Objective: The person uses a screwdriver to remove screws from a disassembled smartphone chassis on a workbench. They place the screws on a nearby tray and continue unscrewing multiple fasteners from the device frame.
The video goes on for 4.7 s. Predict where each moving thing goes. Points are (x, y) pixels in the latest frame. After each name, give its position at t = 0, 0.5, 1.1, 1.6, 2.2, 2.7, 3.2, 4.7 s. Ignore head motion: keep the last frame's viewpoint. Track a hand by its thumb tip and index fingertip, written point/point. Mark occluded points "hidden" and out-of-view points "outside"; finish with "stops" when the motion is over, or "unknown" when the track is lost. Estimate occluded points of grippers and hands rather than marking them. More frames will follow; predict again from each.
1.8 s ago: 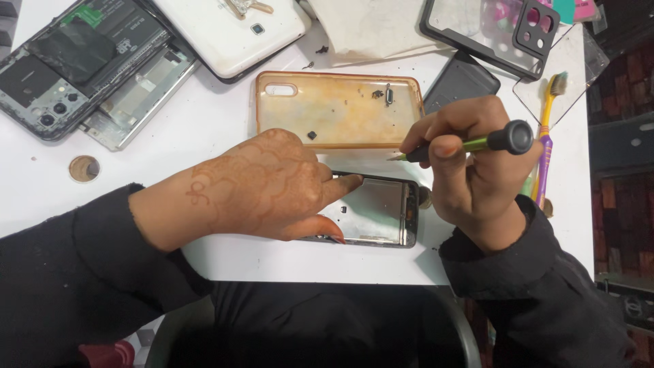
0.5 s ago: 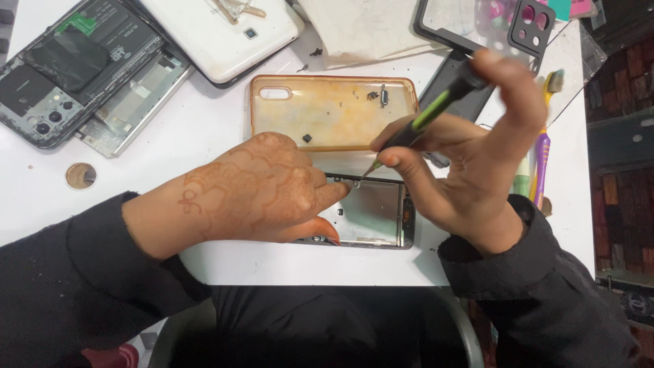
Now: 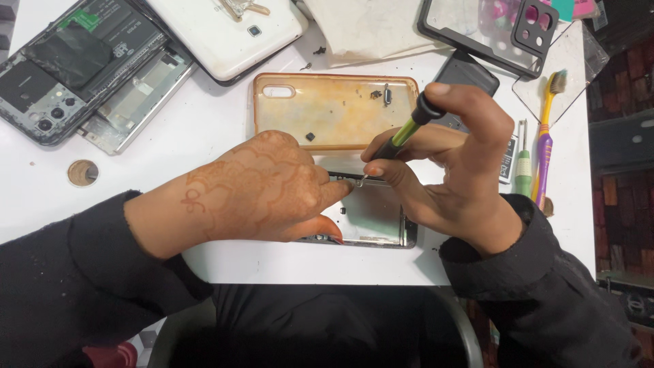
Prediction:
green and black precision screwdriver: (403, 134) (396, 137) (383, 156) (386, 158) (376, 158) (379, 159) (384, 157) (388, 163)
smartphone chassis with silver plate: (353, 210) (352, 209) (350, 211) (346, 213) (344, 214) stops
left hand: (337, 244)/(328, 196) (337, 243)/(324, 197) (336, 245)/(335, 194) (329, 245)/(337, 192) (327, 245)/(339, 191) stops
right hand: (374, 157)/(439, 93) (370, 159)/(430, 94) (368, 176)/(395, 129) (365, 179)/(413, 128) (369, 192)/(410, 142) (368, 177)/(409, 131) (362, 174)/(418, 125) (367, 189)/(435, 144)

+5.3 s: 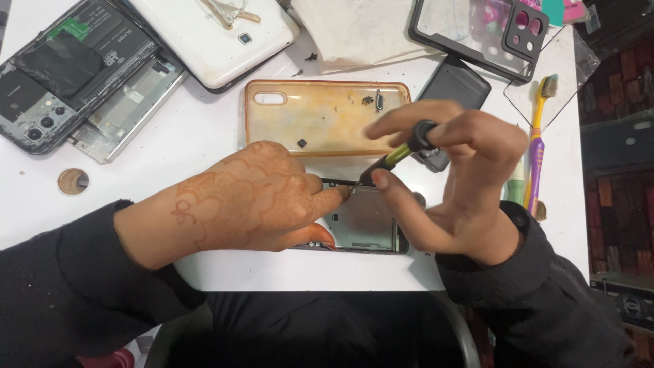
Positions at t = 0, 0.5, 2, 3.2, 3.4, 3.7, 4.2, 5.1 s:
green and black precision screwdriver: (395, 155) (379, 171) (386, 161) (467, 69) (450, 76) (448, 91) (436, 96) (417, 105)
smartphone chassis with silver plate: (343, 217) (343, 215) (339, 217) (329, 237) stops
left hand: (329, 251)/(335, 196) (328, 249)/(337, 194) (326, 235)/(333, 188) (322, 120)/(329, 105) (313, 87)/(326, 86) (325, 107)/(338, 104) (308, 110)/(329, 108) (332, 116)/(342, 109)
right hand: (380, 164)/(440, 129) (367, 180)/(410, 143) (352, 148)/(424, 145) (454, 45)/(518, 24) (450, 57)/(500, 22) (444, 76)/(477, 39) (433, 82)/(460, 40) (402, 91)/(415, 55)

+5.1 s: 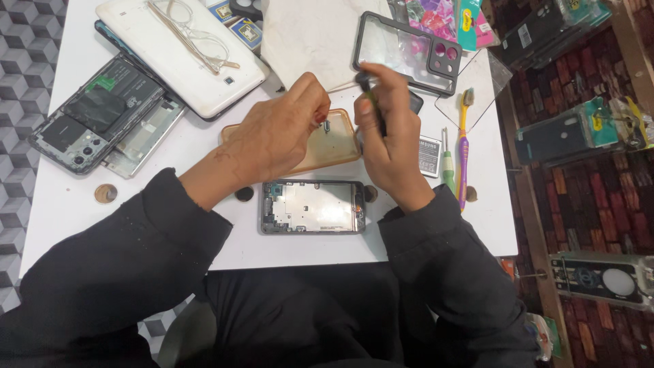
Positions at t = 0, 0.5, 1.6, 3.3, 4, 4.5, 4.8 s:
green and black precision screwdriver: (373, 105) (371, 129) (377, 124) hidden (326, 172) (336, 168) (396, 100)
left hand: (312, 120)/(319, 114) (333, 111)/(328, 116) (338, 118)/(342, 119) (289, 215)/(277, 179) (283, 198)/(269, 160) (278, 194)/(261, 158) (275, 197)/(256, 165)
right hand: (361, 96)/(366, 69) (334, 122)/(345, 115) (350, 115)/(355, 108) (526, 261)/(529, 248) (335, 170)/(317, 163) (343, 173)/(325, 162) (375, 108)/(376, 99)

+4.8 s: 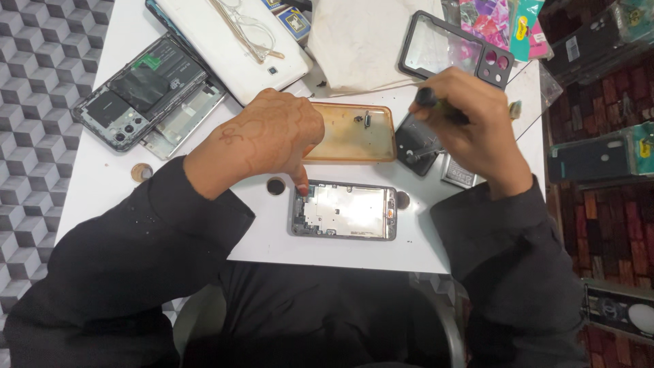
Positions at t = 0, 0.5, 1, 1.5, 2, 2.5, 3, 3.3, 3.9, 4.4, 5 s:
green and black precision screwdriver: (441, 106) (411, 126) (380, 154) (354, 182) (334, 193) (336, 201) (347, 231) (347, 235) (346, 232) (334, 242) (335, 236)
left hand: (301, 194)/(285, 160) (305, 196)/(284, 162) (295, 208)/(257, 202) (297, 212)/(259, 207) (301, 218)/(265, 210) (306, 220)/(269, 211) (320, 225)/(276, 213) (319, 225)/(276, 212) (318, 225)/(273, 212) stops
right hand: (417, 113)/(420, 104) (394, 134)/(394, 121) (371, 162)/(365, 146) (359, 181)/(345, 175) (336, 195)/(328, 186) (341, 202)/(330, 196) (357, 230)/(335, 231) (358, 233)/(338, 232) (357, 230)/(337, 230) (353, 236)/(325, 235) (351, 235)/(326, 235)

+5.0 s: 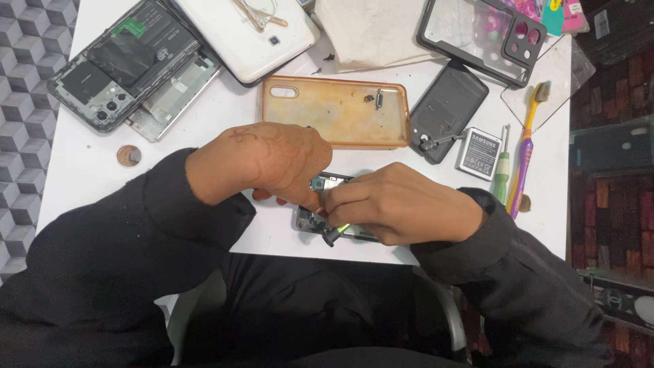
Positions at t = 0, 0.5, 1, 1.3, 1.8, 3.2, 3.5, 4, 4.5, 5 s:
green and black precision screwdriver: (343, 227) (346, 229) (345, 229) (340, 234) (343, 222) (386, 152) (437, 72) (433, 77) (397, 101) (403, 97)
smartphone chassis with silver plate: (345, 208) (345, 208) (345, 208) (344, 208) (346, 206) (358, 182) (373, 111) (366, 92) (360, 108) (365, 103)
left hand: (319, 214)/(274, 199) (319, 213)/(275, 199) (319, 214)/(275, 200) (319, 214)/(275, 198) (320, 213)/(275, 198) (333, 185)/(327, 157) (332, 120)/(323, 89) (327, 89)/(315, 75) (309, 106)/(314, 103) (329, 102)/(320, 107)
right hand: (360, 226)/(333, 225) (361, 229)/(338, 225) (355, 238)/(340, 229) (361, 229)/(335, 224) (361, 224)/(338, 219) (373, 192)/(385, 145) (397, 117)/(423, 81) (397, 103)/(421, 88) (406, 129)/(395, 96) (394, 131)/(389, 80)

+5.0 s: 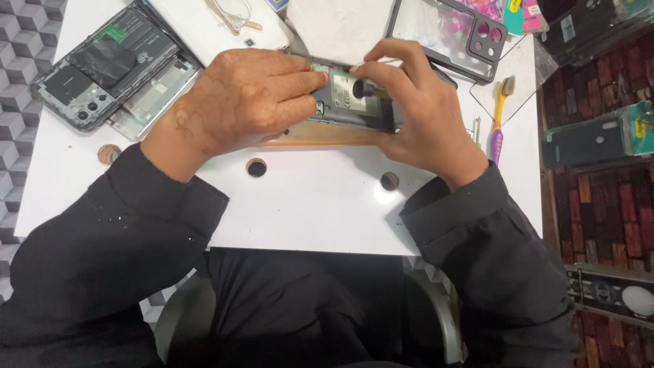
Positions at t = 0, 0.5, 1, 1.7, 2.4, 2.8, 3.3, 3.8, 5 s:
green and black precision screwdriver: (378, 91) (385, 97) (443, 69) (346, 93) (327, 100) (320, 100) (331, 93) (325, 90) (359, 180)
smartphone chassis with silver plate: (342, 98) (348, 86) (346, 79) (324, 197) (326, 205) (335, 200) (333, 196) stops
yellowed translucent phone case: (317, 125) (317, 125) (317, 125) (317, 125) (317, 125) (307, 108) stops
left hand: (308, 98)/(300, 103) (312, 71)/(338, 63) (315, 97)/(321, 60) (330, 172)/(311, 163) (324, 177)/(293, 177) (333, 179)/(303, 172) (326, 182)/(298, 166) (313, 179)/(280, 160) (296, 214)/(277, 179)
right hand: (373, 126)/(363, 74) (360, 125)/(374, 60) (386, 120)/(410, 59) (353, 101)/(338, 87) (335, 101)/(325, 90) (330, 94)/(334, 87) (337, 103)/(329, 89) (330, 97)/(327, 85) (360, 191)/(353, 176)

